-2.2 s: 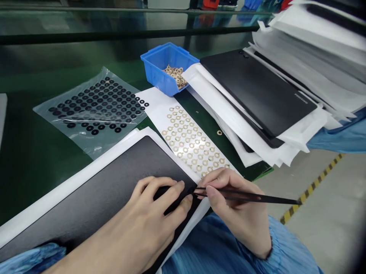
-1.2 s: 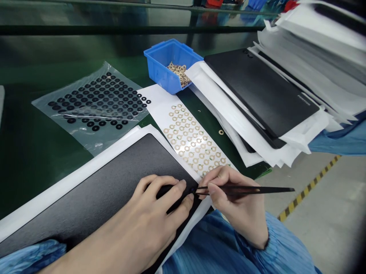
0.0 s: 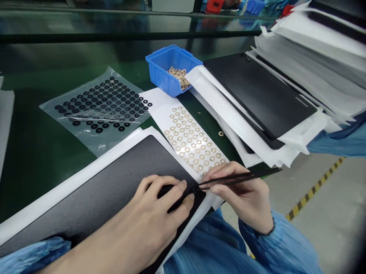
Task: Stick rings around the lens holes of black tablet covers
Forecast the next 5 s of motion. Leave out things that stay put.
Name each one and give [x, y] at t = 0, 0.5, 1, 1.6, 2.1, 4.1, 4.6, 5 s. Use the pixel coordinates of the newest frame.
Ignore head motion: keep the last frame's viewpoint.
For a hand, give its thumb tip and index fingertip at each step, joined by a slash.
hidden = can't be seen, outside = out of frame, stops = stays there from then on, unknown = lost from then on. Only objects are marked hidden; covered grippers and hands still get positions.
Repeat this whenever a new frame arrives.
black tweezers: [238, 178] [234, 180] [240, 183] [103, 121] [103, 108] hidden hidden [244, 139]
left hand: [176, 208]/[195, 199] [176, 210]/[194, 200] [176, 210]/[189, 206] [181, 224]/[184, 215] [99, 152]/[109, 144] unknown
right hand: [207, 185]/[211, 181] [208, 187]/[211, 184] [220, 191]/[222, 188] [93, 136]/[98, 137] [90, 116]/[99, 126] unknown

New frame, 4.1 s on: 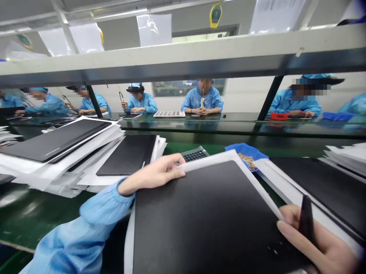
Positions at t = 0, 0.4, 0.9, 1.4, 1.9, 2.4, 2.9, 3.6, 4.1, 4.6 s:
black tweezers: hidden hidden [318, 224] [261, 177] [262, 179] [296, 257] [297, 260] [301, 262] outside outside
black tablet cover with white liner: [206, 232] [122, 149] [133, 153] stops
left hand: [186, 171]/[178, 171] [118, 134]/[110, 137] unknown

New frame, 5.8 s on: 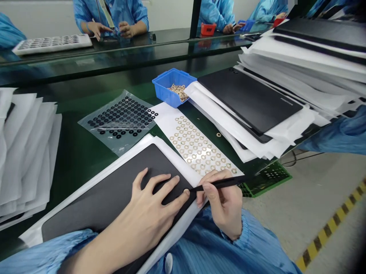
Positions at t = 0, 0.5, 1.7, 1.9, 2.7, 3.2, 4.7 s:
black tweezers: [221, 183] [222, 187] [181, 63] [157, 70] [126, 116] [119, 125] [199, 174]
left hand: [173, 204]/[187, 194] [173, 205]/[183, 196] [171, 212]/[176, 199] [160, 193]/[163, 186] [107, 132]/[114, 141] [116, 131]/[120, 133] [163, 193]/[167, 186]
right hand: [205, 183]/[205, 187] [204, 188]/[204, 191] [173, 62]/[173, 60] [153, 78]/[155, 81] [123, 122]/[131, 126] [118, 131]/[123, 136] [189, 192]/[191, 193]

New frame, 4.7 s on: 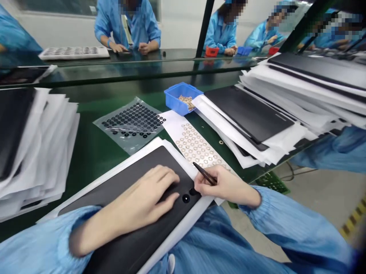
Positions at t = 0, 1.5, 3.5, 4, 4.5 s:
black tweezers: [205, 174] [201, 166] [224, 126] [197, 113] [208, 126]
left hand: [174, 188]/[178, 182] [150, 166]/[146, 156] [133, 140]/[136, 129] [182, 145]/[180, 133] [181, 142]/[181, 133]
right hand: [197, 190]/[197, 191] [193, 174]/[200, 178] [214, 115]/[208, 134] [190, 112]/[194, 115] [195, 127]/[199, 134]

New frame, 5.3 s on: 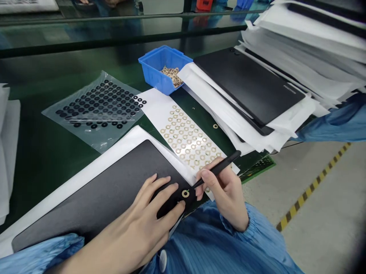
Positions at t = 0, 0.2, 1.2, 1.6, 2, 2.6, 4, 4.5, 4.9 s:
black tweezers: [216, 169] [217, 169] [230, 181] [229, 185] [231, 187] [230, 188] [233, 196] outside [153, 27]
gold adhesive ring: [185, 193] [186, 194] [186, 193] [186, 193] [186, 193] [186, 193] [188, 214] hidden hidden
left hand: [166, 216]/[187, 204] [168, 218]/[187, 205] [174, 215]/[187, 194] [170, 210]/[186, 194] [170, 211]/[185, 195] [169, 208]/[189, 193] [172, 204]/[179, 194] [168, 209]/[175, 198] [105, 160]/[113, 157]
right hand: [202, 169]/[204, 175] [203, 169]/[204, 175] [212, 183]/[212, 180] [205, 189]/[210, 185] [204, 189]/[210, 188] [205, 186]/[211, 186] [217, 200]/[218, 199] outside/[175, 10] [150, 45]/[150, 53]

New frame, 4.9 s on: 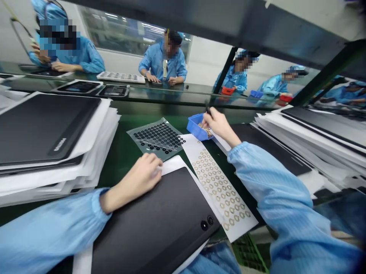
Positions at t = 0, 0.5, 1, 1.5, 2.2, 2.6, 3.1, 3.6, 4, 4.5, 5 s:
black tweezers: [208, 111] [167, 141] [167, 140] [166, 146] [191, 154] [224, 204] [222, 206] [221, 207] [226, 193] [214, 191] [212, 190]
left hand: [161, 170]/[163, 170] [147, 150]/[140, 161] [161, 147]/[162, 151] [161, 149]/[162, 152] [155, 161]/[137, 169] [194, 217]/[191, 223] [194, 216]/[191, 221] [195, 216]/[191, 222] [181, 194]/[181, 192] [170, 176]/[166, 166] [167, 172]/[162, 162]
right hand: [203, 117]/[203, 120] [165, 146]/[171, 147] [162, 145]/[163, 147] [162, 150]/[165, 155] [189, 169]/[191, 173] [213, 217]/[216, 222] [216, 221]/[216, 222] [213, 218]/[217, 221] [213, 201]/[219, 203] [208, 197]/[220, 205] [206, 197]/[207, 198]

